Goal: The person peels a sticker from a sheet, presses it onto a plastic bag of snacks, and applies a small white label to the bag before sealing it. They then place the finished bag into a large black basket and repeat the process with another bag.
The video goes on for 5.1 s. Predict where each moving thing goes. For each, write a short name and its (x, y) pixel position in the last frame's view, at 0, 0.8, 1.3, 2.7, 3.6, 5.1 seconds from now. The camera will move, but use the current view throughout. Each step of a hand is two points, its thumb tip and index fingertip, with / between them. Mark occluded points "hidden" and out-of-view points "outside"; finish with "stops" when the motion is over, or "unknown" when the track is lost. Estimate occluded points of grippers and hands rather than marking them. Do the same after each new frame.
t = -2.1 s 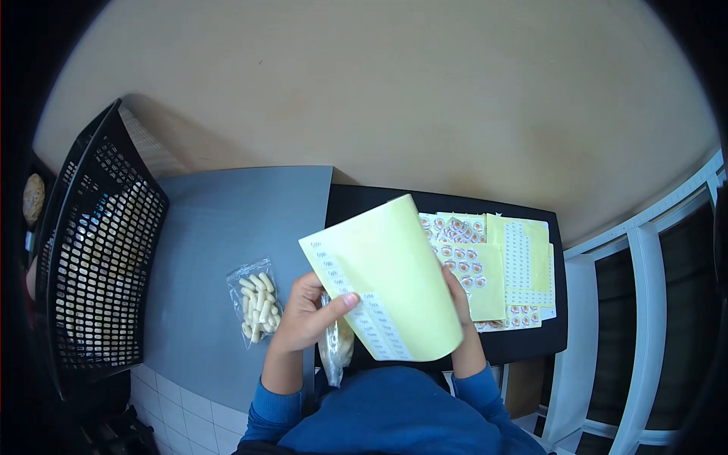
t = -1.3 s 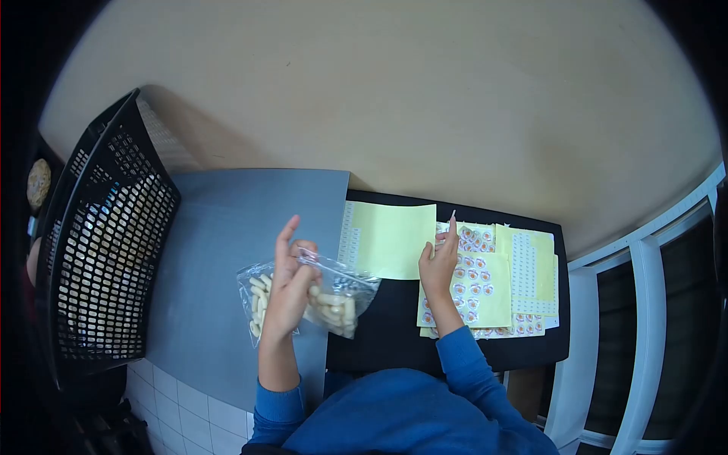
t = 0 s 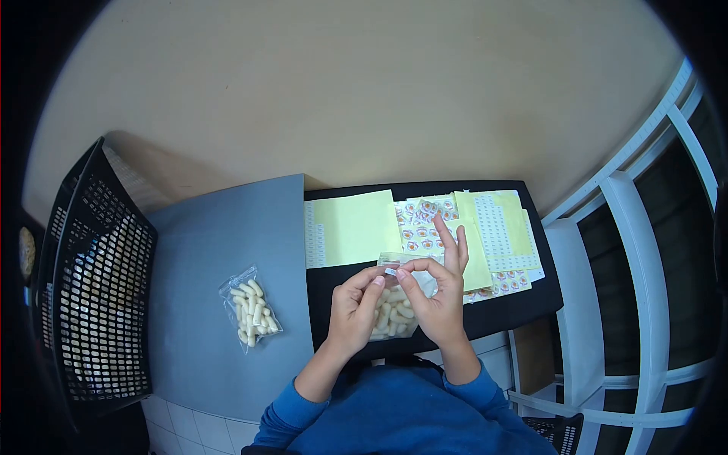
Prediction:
clear bag of white snacks: (394, 301) (357, 298) (345, 295) (345, 295) (345, 295) (353, 293)
yellow sheet of round stickers: (464, 264) (464, 264) (447, 259) (456, 319) (468, 312) (470, 231)
left hand: (380, 280)/(395, 266) (348, 267)/(351, 272) (386, 283)/(377, 280) (440, 294)/(442, 277) (454, 293)/(447, 277) (362, 303)/(318, 278)
right hand: (400, 276)/(403, 275) (466, 274)/(479, 266) (466, 281)/(464, 260) (492, 305)/(494, 301) (506, 317)/(510, 314) (513, 241)/(544, 224)

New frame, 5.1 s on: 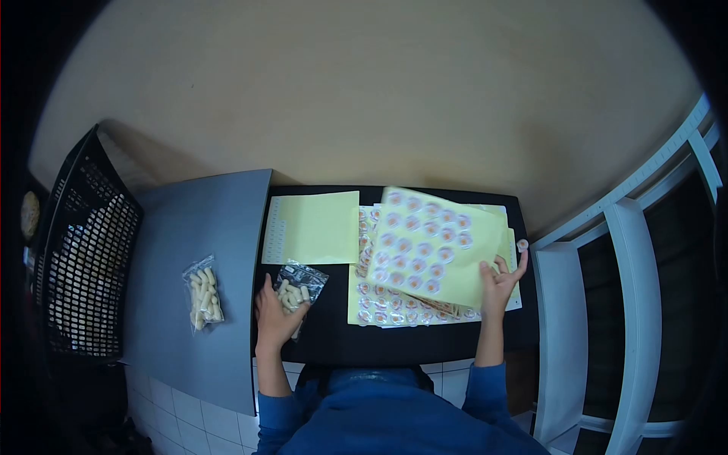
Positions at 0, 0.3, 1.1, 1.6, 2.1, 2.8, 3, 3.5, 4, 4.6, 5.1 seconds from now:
clear bag of white snacks: (296, 296) (299, 307) (308, 285) (310, 287) (307, 284) (303, 282) (302, 281) (305, 282) (309, 285) (312, 290) (351, 349)
yellow sheet of round stickers: (435, 247) (450, 244) stops
left hand: (305, 307)/(266, 275) (312, 324)/(275, 288) (304, 289)/(310, 268) (307, 289)/(314, 278) (305, 287)/(312, 273) (305, 284)/(313, 270) (305, 284)/(313, 271) (316, 293)/(316, 274) (314, 299)/(315, 277) (321, 309)/(324, 279) (337, 356)/(353, 328)
right hand: (482, 265)/(523, 249) (484, 264)/(522, 249) (348, 295)/(405, 258) (327, 289)/(332, 283) (315, 291)/(317, 284) (314, 289)/(315, 282) (313, 288)/(315, 281) (318, 290)/(322, 279) (318, 279)/(343, 245) (322, 297)/(349, 250) (368, 368)/(392, 337)

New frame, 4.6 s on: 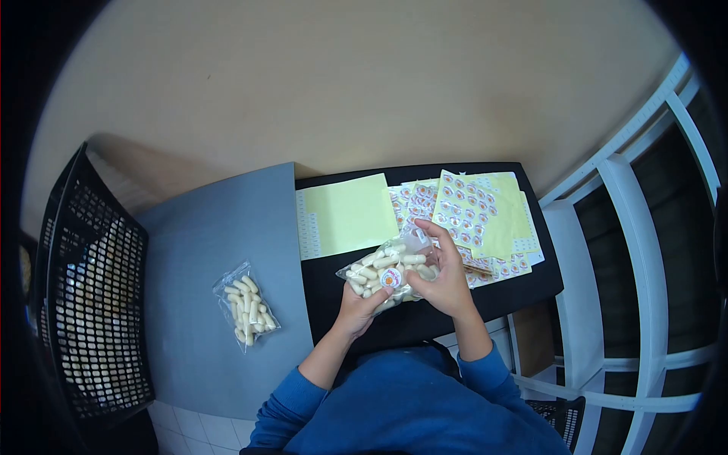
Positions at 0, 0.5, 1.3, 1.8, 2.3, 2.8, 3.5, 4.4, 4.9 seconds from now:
clear bag of white snacks: (384, 271) (432, 318) hidden hidden hidden hidden hidden hidden hidden
clear bag of white snacks: (247, 307) (247, 307) (247, 307) (247, 307) (245, 315) (285, 302) (318, 287) (302, 267) (297, 268)
left hand: (393, 288)/(384, 260) (421, 329)/(422, 301) (397, 338)/(398, 311) (206, 424)/(216, 424) (243, 365)/(224, 344) (293, 316)/(266, 290) (306, 279)/(290, 270) (298, 259)/(249, 213) (295, 259)/(233, 208)
right hand: (400, 274)/(418, 224) (456, 331)/(466, 299) outside (548, 309)/(551, 296) (252, 324)/(255, 285) (301, 306)/(309, 248) (323, 270)/(322, 266) (318, 253)/(317, 247) (318, 250)/(319, 243)

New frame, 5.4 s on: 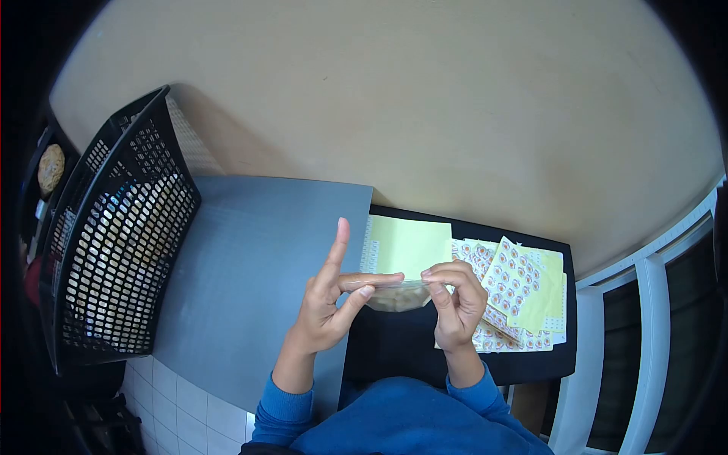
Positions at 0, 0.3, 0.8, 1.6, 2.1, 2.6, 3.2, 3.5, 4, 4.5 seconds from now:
yellow sheet of small white labels: (408, 247) (408, 247) (408, 247) (450, 254) (430, 269) (387, 247) (378, 241) (332, 209) (305, 235) (305, 237)
clear bag of white snacks: (397, 296) (414, 305) (418, 333) (405, 339) (405, 339) (405, 339) (405, 339) (405, 339) (402, 329) (423, 294)
left hand: (370, 284)/(335, 220) (385, 296)/(358, 228) (395, 329)/(399, 292) (389, 280)/(400, 272) (414, 289)/(416, 264) (395, 290)/(403, 267) (398, 288)/(402, 273) (299, 232)/(289, 216) (269, 244)/(230, 227) (420, 283)/(429, 262)
right hand: (431, 282)/(428, 281) (440, 296)/(438, 296) (434, 308)/(431, 298) (486, 285)/(487, 287) (495, 285)/(495, 278) (421, 274)/(426, 259) (413, 279)/(418, 273) (425, 289)/(449, 256) (404, 320)/(446, 278) (444, 291)/(498, 258)

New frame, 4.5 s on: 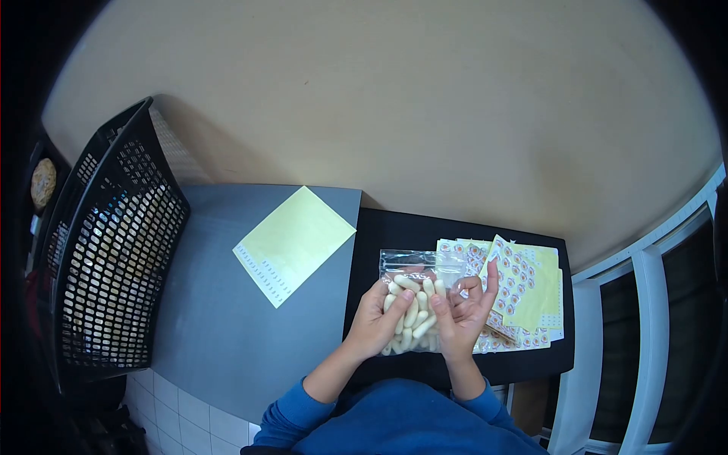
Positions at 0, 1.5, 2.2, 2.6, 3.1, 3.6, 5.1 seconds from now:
clear bag of white snacks: (413, 303) (454, 334) (402, 322) (405, 321) (401, 341) stops
yellow sheet of round stickers: (520, 282) (520, 282) (517, 283) (520, 284) (477, 319) (472, 328) (454, 307)
left hand: (410, 291)/(418, 269) (439, 323)/(451, 306) (382, 292)/(394, 291) (395, 300)/(375, 275) (392, 278)/(403, 269) (442, 299)/(450, 302) (424, 281)/(431, 284)
right hand: (435, 298)/(490, 261) (443, 315)/(466, 323) (526, 320)/(550, 315) (541, 315)/(551, 307) (547, 308)/(548, 291) (543, 283)/(564, 259) (462, 298)/(462, 295)

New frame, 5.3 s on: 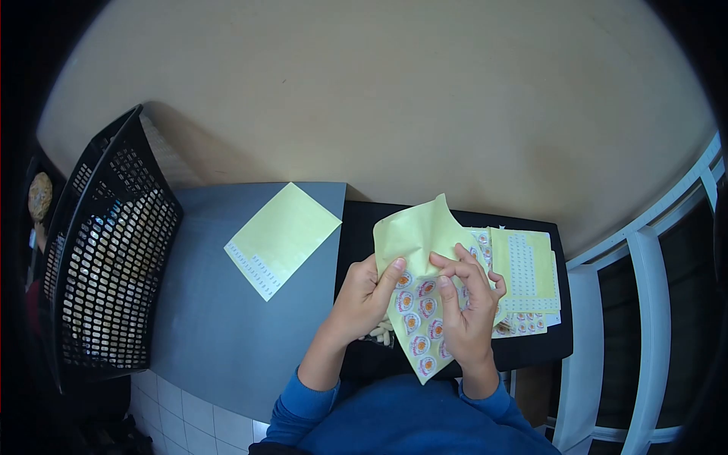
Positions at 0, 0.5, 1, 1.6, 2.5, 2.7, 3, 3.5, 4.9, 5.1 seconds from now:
clear bag of white snacks: (381, 331) (381, 331) (377, 310) (406, 257) (390, 242) (388, 242) (390, 243) (390, 243) (413, 253) (418, 256)
yellow sheet of round stickers: (430, 287) (434, 308) (527, 270) stops
left hand: (400, 261)/(410, 266) (421, 287)/(423, 250) (381, 318)/(352, 270) (407, 265)/(392, 231) (380, 259)/(377, 229) (380, 257)/(377, 229) unknown
right hand: (444, 279)/(444, 275) (481, 277)/(517, 229) (548, 299)/(577, 300) (426, 284)/(493, 234) (423, 271)/(425, 275) (422, 271)/(424, 275) (421, 270)/(423, 273) (415, 269)/(419, 271) (424, 261)/(463, 226) (435, 253)/(487, 217)

